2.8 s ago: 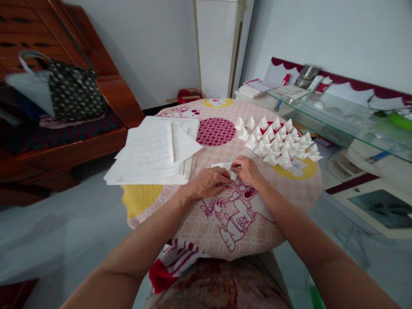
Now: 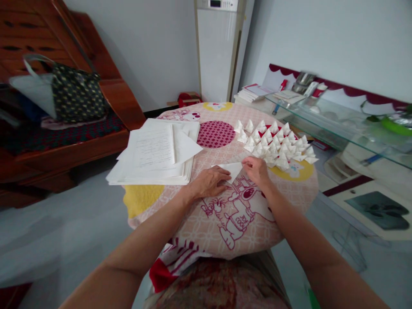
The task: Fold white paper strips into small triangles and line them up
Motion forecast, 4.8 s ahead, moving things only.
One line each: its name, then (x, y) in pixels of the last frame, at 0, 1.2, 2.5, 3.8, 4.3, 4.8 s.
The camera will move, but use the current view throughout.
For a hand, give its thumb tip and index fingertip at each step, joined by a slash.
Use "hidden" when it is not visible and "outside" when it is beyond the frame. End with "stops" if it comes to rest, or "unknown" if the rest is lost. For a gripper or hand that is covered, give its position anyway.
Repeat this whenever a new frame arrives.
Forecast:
right hand: (244, 166)/(240, 165) (235, 165)/(229, 163) (243, 159)/(238, 158) (233, 172)/(234, 170) (229, 172)/(230, 171) (229, 177)/(229, 177)

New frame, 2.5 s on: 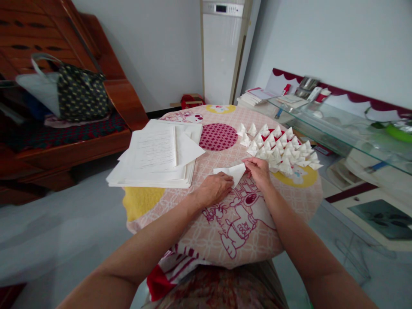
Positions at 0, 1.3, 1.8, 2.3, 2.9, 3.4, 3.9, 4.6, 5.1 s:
folded white paper: (234, 173) (233, 172) (231, 172) (229, 177) (225, 184) (225, 184) (228, 175) (228, 177) (228, 180)
right hand: (245, 163)/(241, 161) (236, 176)/(236, 174) (231, 177)/(232, 175) (231, 182)/(231, 181) (230, 188)/(230, 189) (230, 189)/(231, 190) (231, 179)/(234, 182) (229, 181)/(235, 188) (234, 176)/(228, 169)

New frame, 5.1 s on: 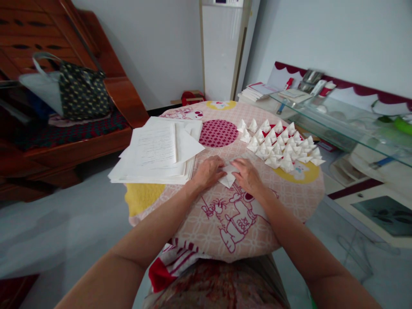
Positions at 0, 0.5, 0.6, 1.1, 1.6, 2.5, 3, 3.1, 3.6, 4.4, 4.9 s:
left hand: (224, 172)/(224, 170) (216, 172)/(220, 170) (216, 173)/(220, 171) (214, 173)/(221, 173) (215, 177)/(220, 181) (225, 186)/(224, 180) (227, 184)/(225, 179) (227, 182)/(224, 179) (213, 176)/(210, 181) (221, 179)/(217, 177) (220, 173)/(219, 174)
right hand: (234, 172)/(228, 166) (233, 173)/(229, 172) (233, 172)/(230, 174) (233, 171)/(233, 178) (234, 175)/(233, 181) (232, 169)/(230, 160) (234, 167)/(234, 158) (230, 170)/(231, 159) (232, 171)/(232, 160) (234, 170)/(237, 170) (233, 172)/(237, 174)

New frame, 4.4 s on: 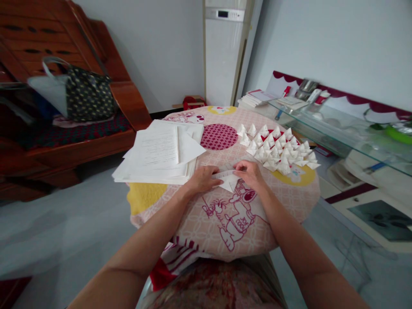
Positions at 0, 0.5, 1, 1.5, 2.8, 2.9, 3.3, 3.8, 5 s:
left hand: (221, 181)/(218, 179) (221, 174)/(219, 176) (221, 175)/(221, 177) (210, 172)/(210, 175) (215, 184)/(223, 182) (216, 184)/(224, 185) (216, 180)/(218, 184) (217, 175)/(215, 179) (217, 175)/(214, 177)
right hand: (234, 172)/(237, 172) (233, 174)/(236, 176) (230, 175)/(237, 179) (237, 172)/(238, 171) (240, 184)/(230, 183) (238, 184)/(230, 185) (237, 182)/(237, 187) (238, 177)/(236, 181) (238, 177)/(237, 179)

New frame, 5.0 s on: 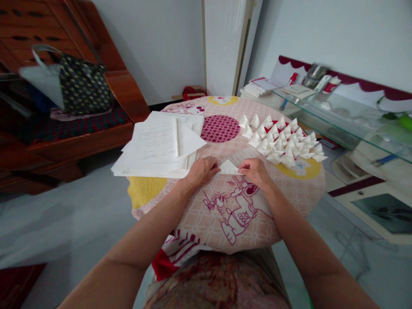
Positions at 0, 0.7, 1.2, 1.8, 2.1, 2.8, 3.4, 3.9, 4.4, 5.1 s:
folded white paper: (229, 168) (231, 168) (229, 166) (233, 168) (230, 166) (229, 165) (225, 166) (234, 155) (228, 171) (231, 169)
left hand: (218, 169)/(215, 170) (222, 174)/(230, 175) (222, 174)/(231, 177) (223, 173)/(232, 174) (218, 170)/(229, 172) (222, 171)/(224, 163) (210, 168)/(219, 160) (214, 160)/(214, 151) (228, 167)/(226, 166) (228, 166)/(229, 166)
right hand: (239, 171)/(239, 173) (241, 171)/(241, 168) (235, 172)/(232, 173) (247, 174)/(246, 174) (234, 171)/(236, 171) (234, 171)/(235, 172) (234, 169)/(234, 165) (239, 163)/(243, 168) (234, 166)/(240, 174) (236, 164)/(240, 172)

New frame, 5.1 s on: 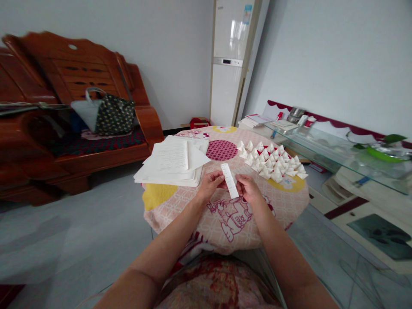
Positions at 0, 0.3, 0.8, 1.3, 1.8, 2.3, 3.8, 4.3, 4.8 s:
folded white paper: (230, 180) (230, 180) (229, 180) (229, 181) (230, 181) (230, 181) (223, 172) (230, 183) (228, 186)
right hand: (235, 176)/(238, 184) (235, 176)/(237, 184) (234, 176)/(237, 184) (234, 176)/(237, 184) (233, 177)/(236, 185) (234, 177)/(237, 185) (229, 179)/(231, 187) (234, 178)/(229, 175) (232, 184)/(232, 185)

